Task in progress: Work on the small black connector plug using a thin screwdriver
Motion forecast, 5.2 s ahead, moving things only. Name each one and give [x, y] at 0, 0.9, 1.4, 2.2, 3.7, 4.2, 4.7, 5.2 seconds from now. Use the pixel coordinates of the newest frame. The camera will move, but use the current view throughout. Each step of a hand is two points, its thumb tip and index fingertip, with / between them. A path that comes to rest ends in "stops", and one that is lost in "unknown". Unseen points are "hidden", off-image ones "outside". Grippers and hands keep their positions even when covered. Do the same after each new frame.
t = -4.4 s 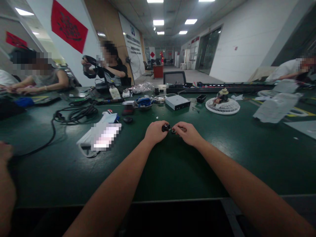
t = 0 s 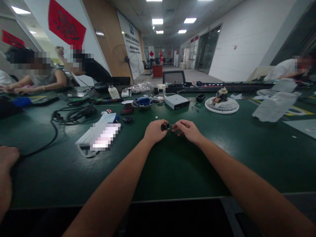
small black connector plug: [165, 126] [164, 127] [166, 128] [164, 124] [168, 129] [171, 131] [170, 130] [163, 125]
small round connector end cap: [173, 130] [173, 130] [173, 130] [173, 130] [173, 129] [175, 131] [174, 129] [166, 124]
left hand: [170, 128]/[168, 125] [169, 128]/[168, 125] [171, 128]/[169, 125] [168, 125]/[166, 122] [174, 132]/[173, 127] [177, 135]/[176, 128] [176, 132]/[174, 127] [168, 125]/[165, 122]
right hand: [174, 125]/[173, 127] [172, 128]/[171, 131] [173, 127]/[172, 127] [177, 122]/[176, 121] [174, 127]/[174, 124] stops

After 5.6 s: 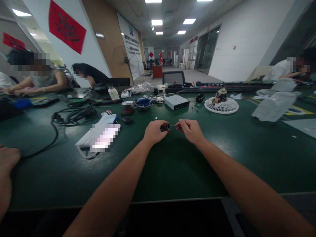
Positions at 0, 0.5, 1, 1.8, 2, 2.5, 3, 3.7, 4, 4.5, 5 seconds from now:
right hand: [177, 121]/[176, 126] [178, 120]/[175, 126] [177, 120]/[177, 126] [182, 115]/[178, 120] [181, 116]/[178, 121] [179, 119]/[177, 125] [177, 121]/[176, 126] [177, 120]/[176, 126] [177, 120]/[175, 125] [179, 118]/[177, 123] [180, 117]/[178, 123]

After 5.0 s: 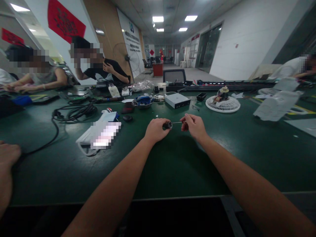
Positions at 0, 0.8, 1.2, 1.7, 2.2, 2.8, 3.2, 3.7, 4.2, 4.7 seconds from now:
right hand: [183, 114]/[180, 121] [182, 115]/[180, 121] [181, 117]/[179, 122] [179, 118]/[178, 124] [179, 119]/[178, 124] [181, 116]/[178, 123] [181, 115]/[177, 121] [179, 119]/[178, 122] [178, 121]/[178, 121] [172, 129]/[171, 121]

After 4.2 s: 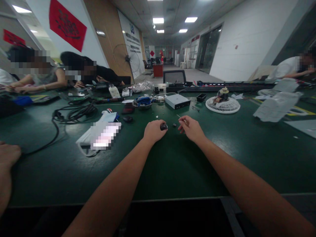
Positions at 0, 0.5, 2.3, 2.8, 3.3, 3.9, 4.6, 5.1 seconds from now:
small black connector plug: [163, 126] [166, 128] [183, 119] [176, 117] [172, 116] [171, 118] stops
thin screwdriver with amber handle: [184, 121] [179, 121] [184, 111] [185, 106] [182, 110] [179, 113] stops
left hand: [167, 128]/[165, 124] [169, 130]/[168, 122] [185, 122]/[187, 119] unknown
right hand: [178, 122]/[178, 122] [172, 130]/[171, 122] [177, 118]/[180, 114] [179, 111]/[182, 108] [176, 116]/[180, 113] [174, 119]/[175, 117] stops

